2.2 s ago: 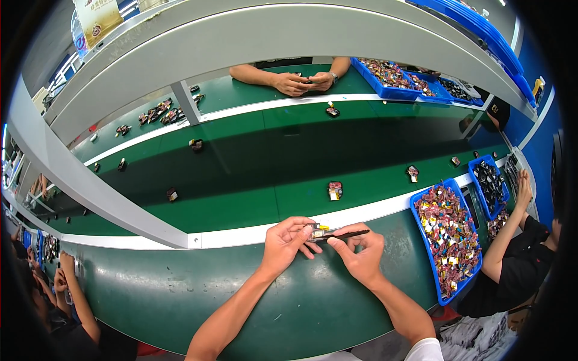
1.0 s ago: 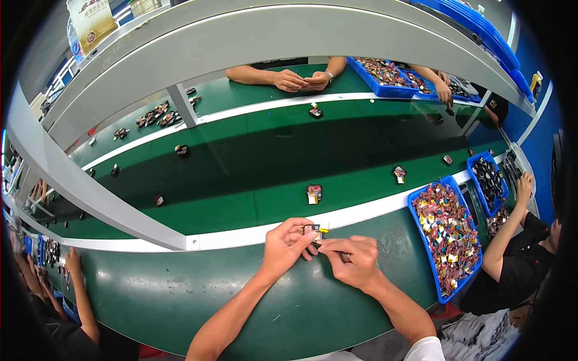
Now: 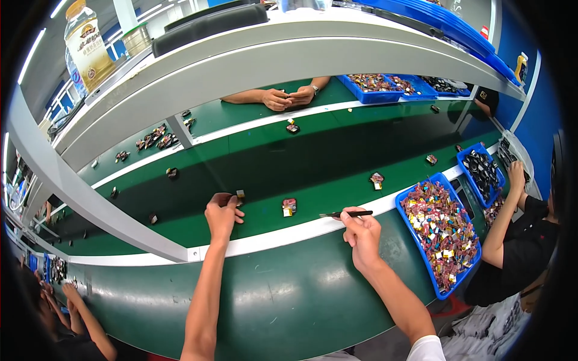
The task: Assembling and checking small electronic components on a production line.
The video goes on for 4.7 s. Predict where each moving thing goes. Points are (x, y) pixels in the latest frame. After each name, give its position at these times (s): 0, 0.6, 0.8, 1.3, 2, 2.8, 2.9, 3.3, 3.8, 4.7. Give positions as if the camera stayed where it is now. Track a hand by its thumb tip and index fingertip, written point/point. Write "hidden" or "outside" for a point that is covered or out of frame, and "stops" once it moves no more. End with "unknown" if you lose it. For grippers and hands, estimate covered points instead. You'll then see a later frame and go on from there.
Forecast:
black tweezers: (348, 214) (348, 214) (347, 214) (342, 221) (337, 230) (336, 230) (335, 230) (336, 229) (336, 229) (335, 237)
small black electronic module with battery: (236, 199) (161, 214) stops
small black electronic module with battery: (289, 207) (282, 207) (279, 209) (280, 218) (299, 227) (294, 225) (294, 225) (294, 227) (293, 228) (292, 231)
left hand: (234, 197)/(231, 196) (281, 200)/(280, 196) (277, 202)/(275, 199) (274, 211)/(271, 210) (300, 231)/(300, 228) (302, 231)/(300, 227) (302, 230)/(300, 228) (304, 232)/(303, 228) (305, 233)/(302, 228) (301, 233)/(309, 227)
right hand: (342, 215)/(344, 212) (339, 217)/(341, 213) (338, 218)/(341, 213) (331, 225)/(334, 221) (323, 237)/(330, 231) (324, 236)/(330, 229) (324, 236)/(329, 229) (325, 235)/(330, 230) (324, 236)/(330, 230) (321, 241)/(326, 238)

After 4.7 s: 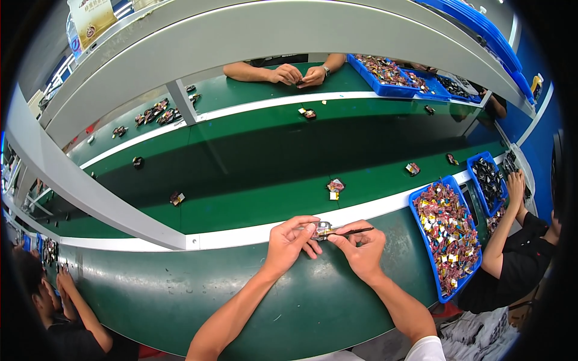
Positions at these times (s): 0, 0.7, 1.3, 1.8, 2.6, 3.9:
black tweezers: (348, 233) (347, 233) (342, 240) (338, 250) (345, 233) (347, 227)
small black electronic module with battery: (322, 230) (322, 231) (322, 230) (323, 234) (183, 198) (183, 198)
small black electronic module with battery: (336, 187) (336, 187) (336, 187) (336, 187) (336, 187) (312, 227)
left hand: (313, 225)/(320, 220) (314, 229)/(318, 220) (313, 227)/(316, 219) (315, 228)/(317, 222) (297, 186)/(296, 179) (308, 220)/(306, 221)
right hand: (332, 236)/(338, 233) (332, 236)/(338, 233) (329, 241)/(334, 237) (329, 244)/(328, 246) (333, 234)/(338, 232) (335, 230)/(341, 226)

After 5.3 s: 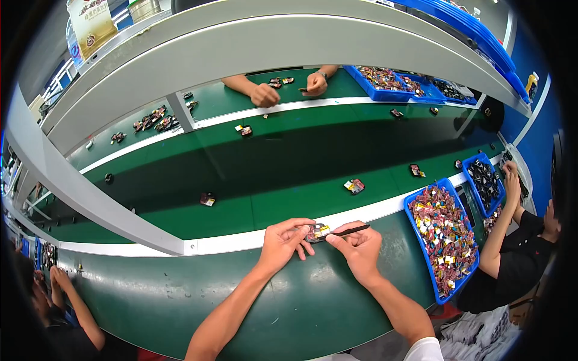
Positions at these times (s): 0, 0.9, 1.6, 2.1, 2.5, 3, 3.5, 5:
black tweezers: (345, 232) (343, 233) (341, 232) (338, 240) (334, 245) (338, 234) (341, 229) (343, 229)
small black electronic module with battery: (316, 233) (315, 231) (312, 232) (309, 234) (314, 236) (295, 215) (206, 197) (206, 197)
small black electronic module with battery: (354, 186) (354, 186) (354, 186) (354, 186) (354, 186) (354, 186) (354, 186) (308, 227)
left hand: (307, 227)/(314, 223) (307, 228)/(313, 223) (307, 228)/(312, 224) (305, 227)/(311, 224) (312, 235)/(313, 228) (279, 210)/(277, 205) (296, 205)/(283, 213) (300, 221)/(297, 222)
right hand: (330, 237)/(336, 231) (328, 236)/(334, 233) (328, 237)/(334, 232) (324, 242)/(329, 238) (321, 245)/(325, 243) (324, 239)/(329, 234) (330, 232)/(336, 226) (331, 233)/(336, 229)

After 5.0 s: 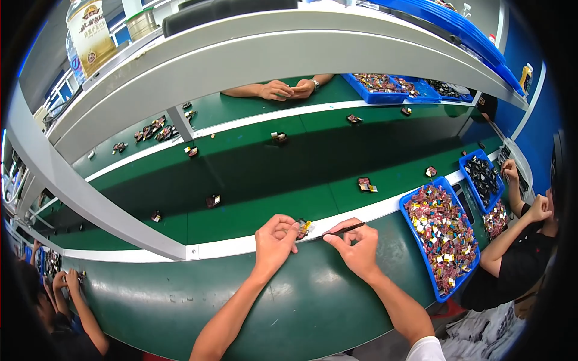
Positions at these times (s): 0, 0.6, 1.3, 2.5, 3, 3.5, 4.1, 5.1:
black tweezers: (340, 231) (336, 235) (339, 231) (343, 232) (340, 237) (339, 238) (336, 240) (326, 248)
small black electronic module with battery: (301, 228) (305, 232) (308, 236) (312, 236) (310, 236) stops
left hand: (298, 225)/(295, 226) (306, 230)/(306, 228) (310, 235)/(309, 229) (307, 231)/(314, 228) (306, 231)/(312, 228) (307, 232)/(311, 228) (306, 232)/(310, 228) (304, 231)/(304, 227)
right hand: (328, 235)/(332, 231) (325, 240)/(331, 234) (328, 239)/(332, 232) (328, 239)/(333, 235) (325, 241)/(330, 237) (325, 243)/(331, 239) (321, 245)/(327, 243) (318, 248)/(321, 247)

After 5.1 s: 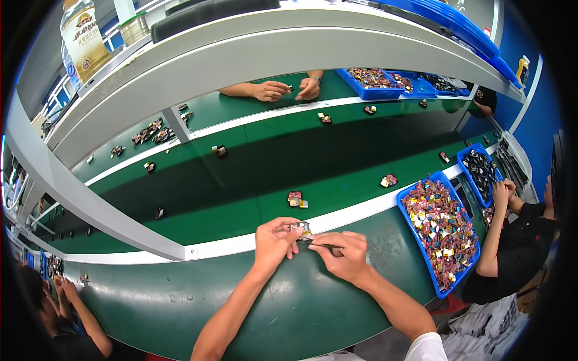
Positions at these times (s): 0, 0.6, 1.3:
black tweezers: (323, 245) (331, 233) (329, 232)
small black electronic module with battery: (302, 231) (228, 199) (228, 199)
small black electronic module with battery: (296, 199) (296, 199) (281, 215)
left hand: (302, 229)/(301, 224) (227, 186)/(220, 186) (271, 205)/(270, 201)
right hand: (315, 245)/(318, 244) (322, 235)/(325, 232) (318, 236)/(323, 233)

